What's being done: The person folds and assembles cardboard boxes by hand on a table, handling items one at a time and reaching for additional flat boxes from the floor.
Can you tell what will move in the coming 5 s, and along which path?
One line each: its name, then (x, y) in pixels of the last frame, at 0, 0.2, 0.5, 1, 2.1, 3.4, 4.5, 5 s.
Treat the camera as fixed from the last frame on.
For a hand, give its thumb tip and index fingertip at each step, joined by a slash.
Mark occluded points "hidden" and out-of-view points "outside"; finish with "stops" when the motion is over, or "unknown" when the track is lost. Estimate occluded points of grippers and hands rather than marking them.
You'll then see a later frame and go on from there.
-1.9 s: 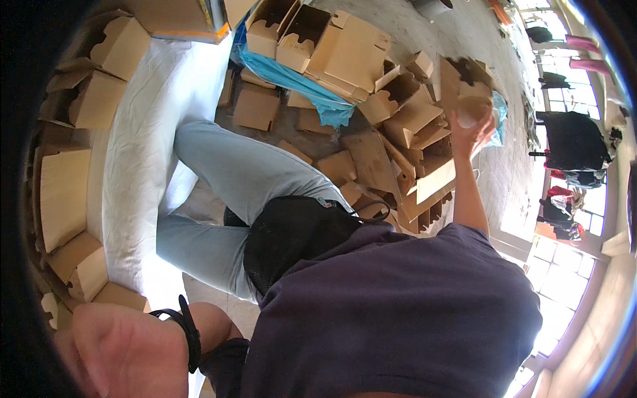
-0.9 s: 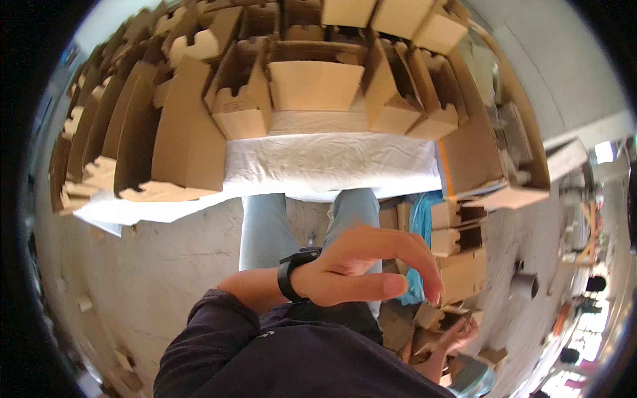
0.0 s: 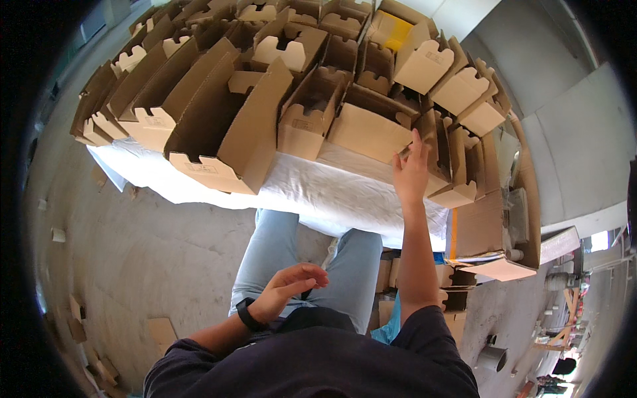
open brown cardboard box with tabbed flaps: (372, 123) (371, 128) (380, 172) (350, 242) (357, 234) (354, 234) (358, 252) (358, 251)
left hand: (312, 281)/(323, 275) (315, 281)/(327, 275) (316, 272)/(313, 239) (315, 271)/(302, 209) (307, 232)/(333, 245) (321, 266)/(307, 207) (330, 275)/(321, 216) (324, 279)/(322, 222)
right hand: (397, 155)/(416, 133) (405, 158)/(412, 153) (425, 193)/(430, 195) (402, 271)/(412, 272) (387, 264)/(412, 236) (420, 264)/(404, 237) (404, 257)/(398, 236) (402, 258)/(413, 234)

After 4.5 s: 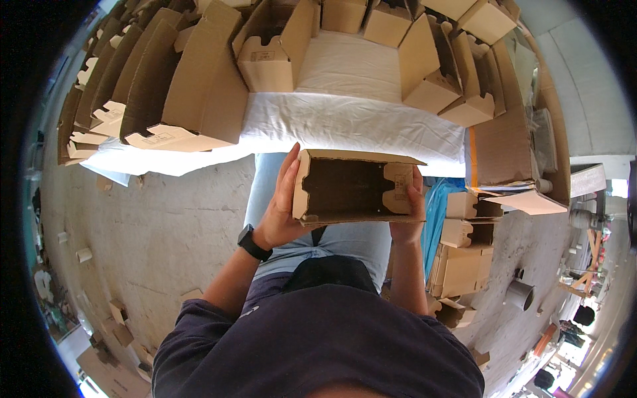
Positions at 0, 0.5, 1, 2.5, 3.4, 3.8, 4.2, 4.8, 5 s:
open brown cardboard box with tabbed flaps: (358, 187) (358, 186) (358, 182) (323, 190) (381, 229) (458, 311) (453, 397) outside (438, 389)
left hand: (328, 218)/(299, 152) (322, 223)/(304, 158) (322, 228)/(313, 172) (288, 205)/(284, 171) (329, 215)/(329, 161) (346, 201)/(348, 177) (360, 225)/(371, 197) unknown
right hand: (415, 188)/(406, 162) (411, 189)/(422, 159) (411, 196)/(415, 156) (368, 222)/(401, 161) (395, 276)/(414, 241) (445, 338)/(455, 336) outside outside (418, 388)/(415, 397)

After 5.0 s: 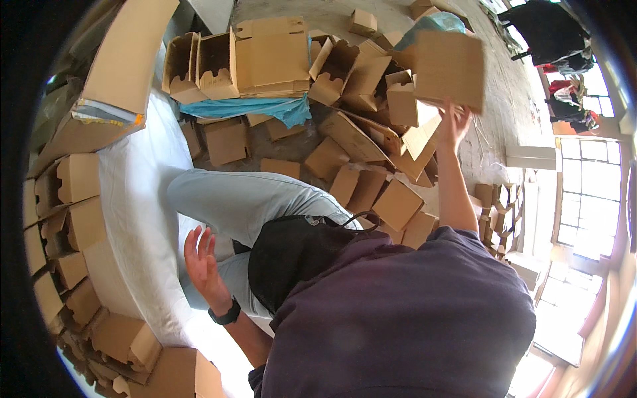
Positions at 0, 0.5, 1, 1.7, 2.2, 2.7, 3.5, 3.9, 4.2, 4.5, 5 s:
open brown cardboard box with tabbed flaps: (449, 72) (371, 51) (410, 49) (472, 88) (470, 97) (455, 82) (476, 97) (471, 128) (483, 139) (450, 169) (431, 170)
left hand: (209, 259)/(191, 233) (205, 273)/(186, 252) (204, 266)/(188, 245) (201, 252)/(185, 229) (206, 251)/(190, 230) (208, 252)/(192, 229) stops
right hand: (443, 101)/(458, 102) (360, 72)/(389, 76) (397, 63)/(421, 78) (460, 97)/(477, 116) (453, 108)/(466, 119) (443, 102)/(458, 101) (460, 105)/(472, 115) (467, 124)/(464, 146) (476, 137)/(471, 158) (442, 169)/(449, 190) (411, 168)/(413, 174)

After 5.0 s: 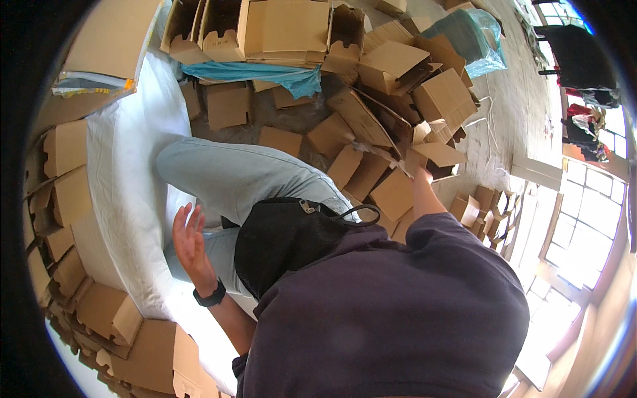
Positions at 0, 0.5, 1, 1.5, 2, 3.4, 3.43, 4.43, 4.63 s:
open brown cardboard box with tabbed flaps: (436, 161) (452, 165) (501, 55) (434, 45) (422, 42) stops
left hand: (196, 238)/(180, 212) (195, 234)/(182, 208) (198, 233)/(182, 207) (202, 232)/(183, 211) (206, 233)/(186, 212) (160, 251)/(116, 253) stops
right hand: (415, 156)/(417, 163) (441, 175)/(446, 180) (496, 87)/(501, 83) (457, 49)/(455, 42) (437, 55)/(438, 54) (274, 148)/(276, 137) (274, 147)/(276, 137) (269, 156)/(263, 140) (269, 168)/(257, 159)

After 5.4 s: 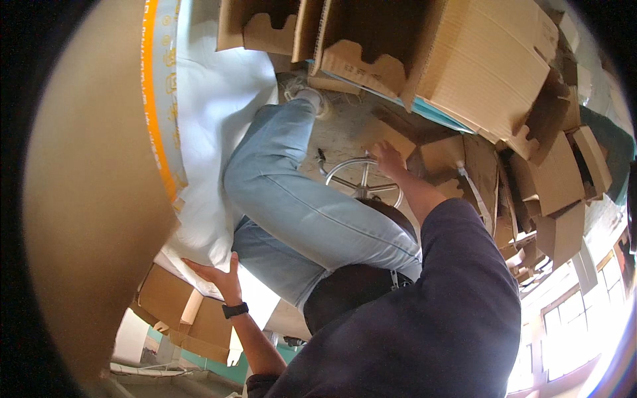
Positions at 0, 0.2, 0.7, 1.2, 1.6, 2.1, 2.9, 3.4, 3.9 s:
left hand: (236, 252)/(183, 259) (230, 250)/(180, 258) (226, 252)/(178, 259) (224, 249)/(175, 253) (226, 244)/(176, 248) (219, 253)/(187, 246) (216, 252)/(185, 247) (220, 253)/(186, 246) (213, 251)/(181, 247)
right hand: (378, 159)/(378, 143) (412, 156)/(420, 145) (420, 157)/(421, 139) (371, 173)/(372, 148) (383, 175)/(383, 169) (394, 178)/(394, 176) (384, 203)/(384, 203) (355, 227)/(359, 223) (386, 145)/(382, 147)

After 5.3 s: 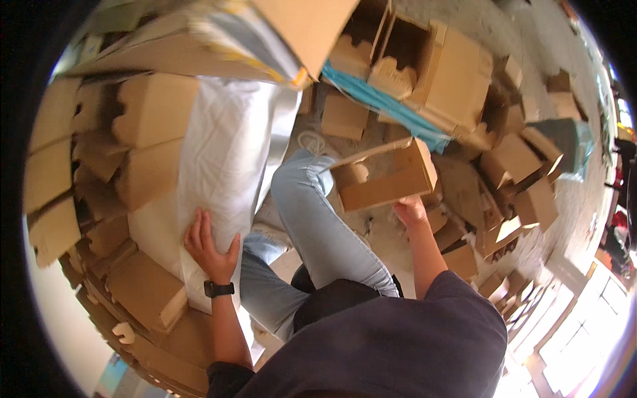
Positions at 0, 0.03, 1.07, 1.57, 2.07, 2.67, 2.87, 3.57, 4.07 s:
brown cardboard box with unfolded bottom: (384, 175) (382, 179) (219, 361) (205, 313) (207, 293) (204, 307) (197, 314) (207, 331) (218, 359)
left hand: (235, 233)/(207, 211) (235, 232)/(207, 211) (228, 325)/(209, 316) (218, 315)/(209, 306) (220, 302)/(206, 294) (215, 314)/(203, 306) (212, 319)/(199, 312) (219, 323)/(201, 324) (219, 322)/(204, 324)
right hand: (401, 198)/(399, 176) (404, 198)/(400, 175) (263, 360)/(250, 373) outside (130, 350)/(134, 314) (157, 372)/(131, 357) (220, 378)/(200, 385) (261, 369)/(221, 375) (264, 346)/(238, 363)

